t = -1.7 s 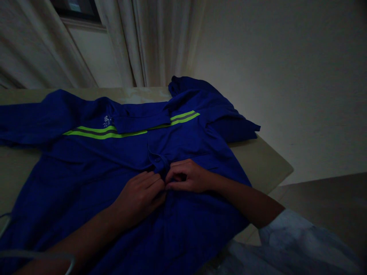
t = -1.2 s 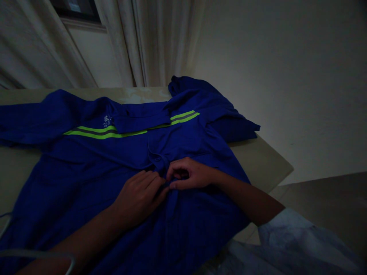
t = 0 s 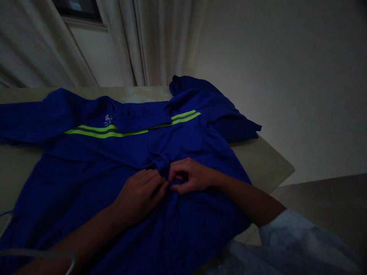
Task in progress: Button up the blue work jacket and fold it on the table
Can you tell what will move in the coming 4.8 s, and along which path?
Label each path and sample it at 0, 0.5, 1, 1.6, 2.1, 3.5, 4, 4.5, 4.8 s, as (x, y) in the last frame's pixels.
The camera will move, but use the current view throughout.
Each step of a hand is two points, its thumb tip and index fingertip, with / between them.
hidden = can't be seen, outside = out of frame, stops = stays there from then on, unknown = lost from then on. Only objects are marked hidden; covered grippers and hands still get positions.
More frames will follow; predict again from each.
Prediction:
left hand: (165, 182)/(164, 187) (165, 182)/(167, 184) (165, 188)/(168, 186) (167, 187)/(164, 189) (168, 186)/(164, 188) (169, 188)/(166, 188) (167, 188)/(167, 190) (167, 188)/(172, 186) (168, 188)/(171, 186)

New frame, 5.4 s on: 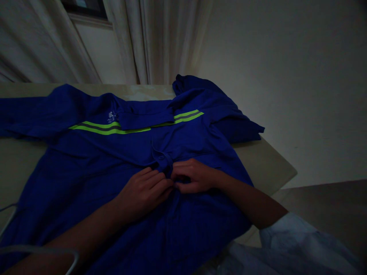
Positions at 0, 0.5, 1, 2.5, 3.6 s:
left hand: (170, 187)/(172, 186) (170, 187)/(170, 188) (170, 187)/(170, 189) (170, 185)/(163, 189) (161, 187)/(171, 181)

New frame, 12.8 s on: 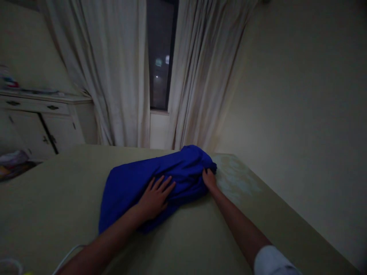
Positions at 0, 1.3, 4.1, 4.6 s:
blue work trousers: (158, 185) (113, 170) (145, 152) (145, 152)
left hand: (162, 201)/(175, 184) (131, 188)/(130, 175) unknown

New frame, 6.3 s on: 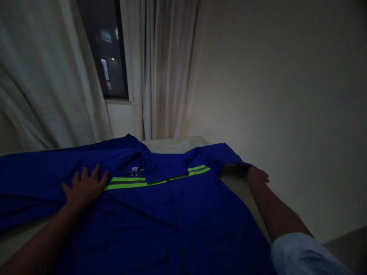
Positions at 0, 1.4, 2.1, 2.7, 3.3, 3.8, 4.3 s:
blue work jacket with neon stripes: (163, 218) (165, 222) (171, 212) (170, 210) (171, 210) stops
left hand: (109, 171)/(97, 166) (123, 175)/(129, 164) (170, 200)/(175, 192) (171, 203)/(177, 202) (174, 202)/(180, 197) (173, 206)/(181, 197) (173, 207)/(182, 196)
right hand: (233, 150)/(235, 147) (174, 194)/(172, 184) (177, 202)/(176, 195) (182, 206)/(181, 206) (182, 202)/(183, 205) stops

